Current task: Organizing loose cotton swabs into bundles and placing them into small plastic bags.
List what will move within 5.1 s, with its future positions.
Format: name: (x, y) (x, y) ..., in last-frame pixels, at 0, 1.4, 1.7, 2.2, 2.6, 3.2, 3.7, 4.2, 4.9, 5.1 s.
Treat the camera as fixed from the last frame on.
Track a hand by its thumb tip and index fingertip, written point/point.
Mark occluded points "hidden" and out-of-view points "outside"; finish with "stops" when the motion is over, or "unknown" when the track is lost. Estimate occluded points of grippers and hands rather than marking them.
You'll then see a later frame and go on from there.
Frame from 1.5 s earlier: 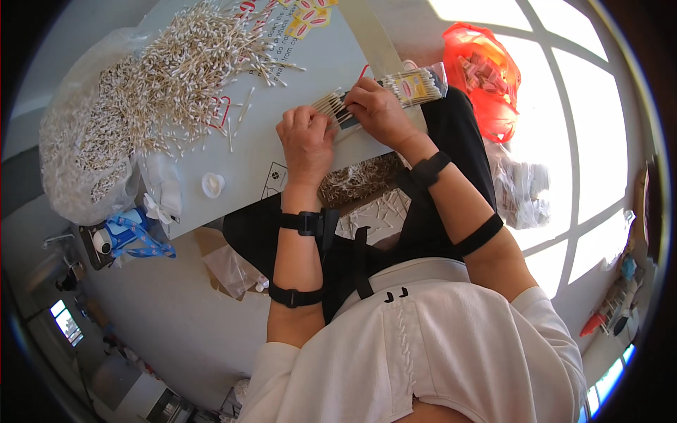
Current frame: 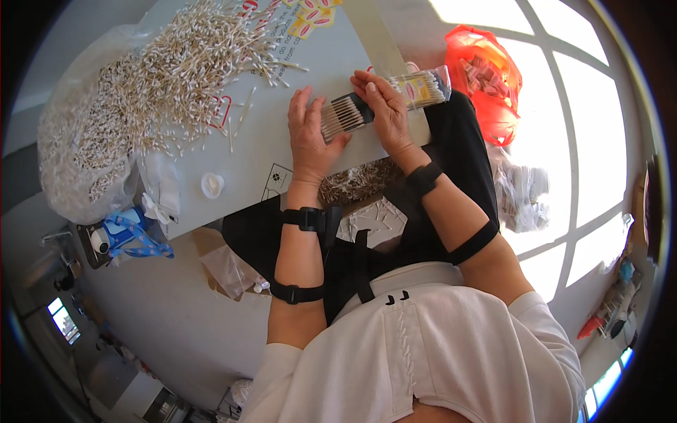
left hand: (344, 129)/(320, 96) (307, 94)/(308, 79) (287, 123)/(277, 107) (349, 142)/(310, 105) (361, 140)/(329, 102) unknown
right hand: (368, 83)/(356, 72) (351, 89)/(345, 77) (375, 94)/(368, 81) (378, 116)/(376, 110) (376, 118)/(373, 113) (369, 120)/(368, 119) (368, 121)/(367, 115) (363, 111)/(360, 104) stops

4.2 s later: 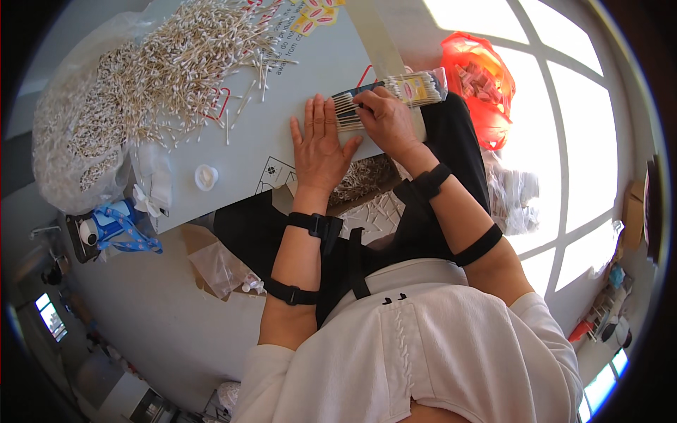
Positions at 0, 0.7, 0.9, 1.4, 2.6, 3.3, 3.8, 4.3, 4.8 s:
row of cotton swabs: (344, 112) (345, 112) (345, 112) (349, 114) (336, 115) (356, 106) stops
single cotton swab: hidden hidden (349, 104) (291, 62) hidden hidden hidden hidden hidden
right hand: (360, 109)/(358, 102) (360, 108)/(355, 97) (360, 107)/(357, 100) (301, 68)/(304, 60) (360, 97)/(356, 80) (387, 80)/(381, 65) (376, 124)/(362, 87) (373, 120)/(361, 85) (368, 101)/(368, 96)

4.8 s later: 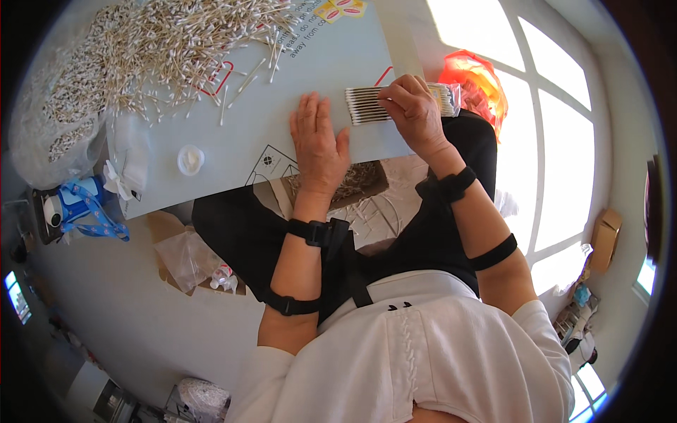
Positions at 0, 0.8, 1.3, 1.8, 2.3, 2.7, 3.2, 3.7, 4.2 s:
single cotton swab: hidden (361, 101) (362, 108) (376, 126) (372, 134) (373, 133) (372, 134) (367, 136) (359, 128)
left hand: (345, 130)/(325, 98) (348, 131)/(334, 101) (368, 118)/(369, 102) (374, 131)/(384, 117) (370, 121)/(379, 127) (373, 133)/(382, 130) (379, 139)/(378, 131) (372, 130)/(368, 128) (352, 128)/(359, 113)
right hand: (382, 102)/(384, 97) (373, 100)/(376, 96) (370, 114)/(377, 110) (375, 120)/(379, 116) (373, 126)/(368, 123) (375, 128)/(369, 122) (369, 132)/(367, 129) (365, 138)/(363, 137) (365, 140)/(364, 138)

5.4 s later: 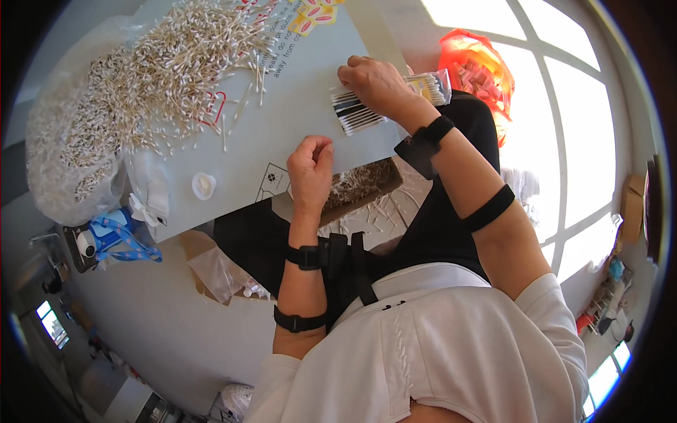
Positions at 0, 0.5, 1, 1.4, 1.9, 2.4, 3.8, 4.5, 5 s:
row of cotton swabs: (355, 112) (355, 112) (362, 108) (368, 107) (373, 106) (378, 106) (390, 101) (411, 94) (427, 91)
small clear bag with yellow label: (426, 89) (426, 89) (426, 89) (426, 89) (426, 89) (410, 92) (411, 94) (419, 92) (423, 91)
left hand: (329, 146)/(328, 144) (330, 146)/(329, 144) (359, 129)/(340, 85) (344, 99)/(321, 77) (363, 109)/(334, 81) (381, 127)/(352, 92) (385, 125)/(363, 88) (371, 93)/(341, 70) (374, 86)/(348, 68)
right hand: (347, 81)/(351, 81) (345, 85)/(350, 86) (378, 85)/(365, 62) (374, 78)/(365, 61) (389, 82)/(380, 65) (406, 110)/(407, 68) (407, 91)/(407, 63) (436, 73)/(431, 61) (419, 75)/(411, 64)

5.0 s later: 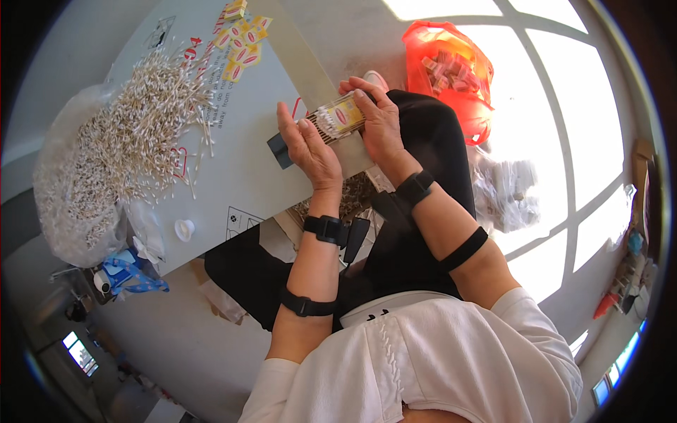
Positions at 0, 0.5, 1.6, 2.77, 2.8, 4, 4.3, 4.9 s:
row of cotton swabs: (327, 124) (333, 121) (332, 120) (354, 107) (353, 107) (361, 101) (367, 100) (368, 98)
small clear bag with yellow label: (343, 115) (344, 116) (341, 116) (359, 106) (358, 106) (369, 99) (374, 97) (376, 95)
left hand: (302, 119)/(280, 104) (330, 140)/(325, 128) (326, 143)/(322, 143) (302, 125)/(296, 109) (305, 126)/(300, 110) (299, 112)/(308, 109) (301, 102)/(319, 102) (306, 110)/(320, 107)

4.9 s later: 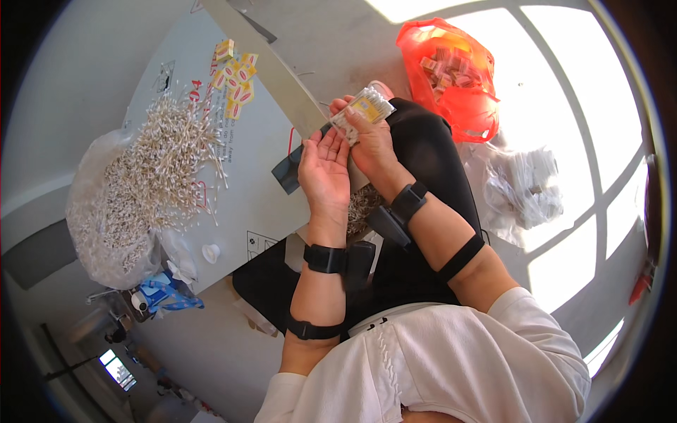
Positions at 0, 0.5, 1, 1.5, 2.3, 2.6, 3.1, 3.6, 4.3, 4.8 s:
row of cotton swabs: (361, 115) (380, 136) (340, 197) (319, 200) (307, 200) (308, 205) (304, 197) (309, 201) stops
small clear bag with yellow label: (362, 114) (382, 134) (339, 195) (321, 199) (307, 199) (308, 204) (304, 195) (308, 198) stops
left hand: (302, 137)/(319, 130) (343, 163)/(348, 150) (325, 220)/(325, 216) (308, 203)/(301, 206) (303, 200)/(297, 202) (302, 205)/(296, 208) (306, 202)/(298, 198) (306, 201)/(300, 195) (308, 202)/(305, 197) (311, 199)/(303, 201)
right hand: (346, 108)/(348, 98) (384, 115)/(375, 115) (326, 170)/(321, 174) (338, 185)/(339, 182) (320, 195)/(321, 195) (319, 202)/(319, 201) (318, 198)/(319, 196) (319, 194)/(319, 193) (319, 197)/(318, 194) (318, 200)/(321, 193)

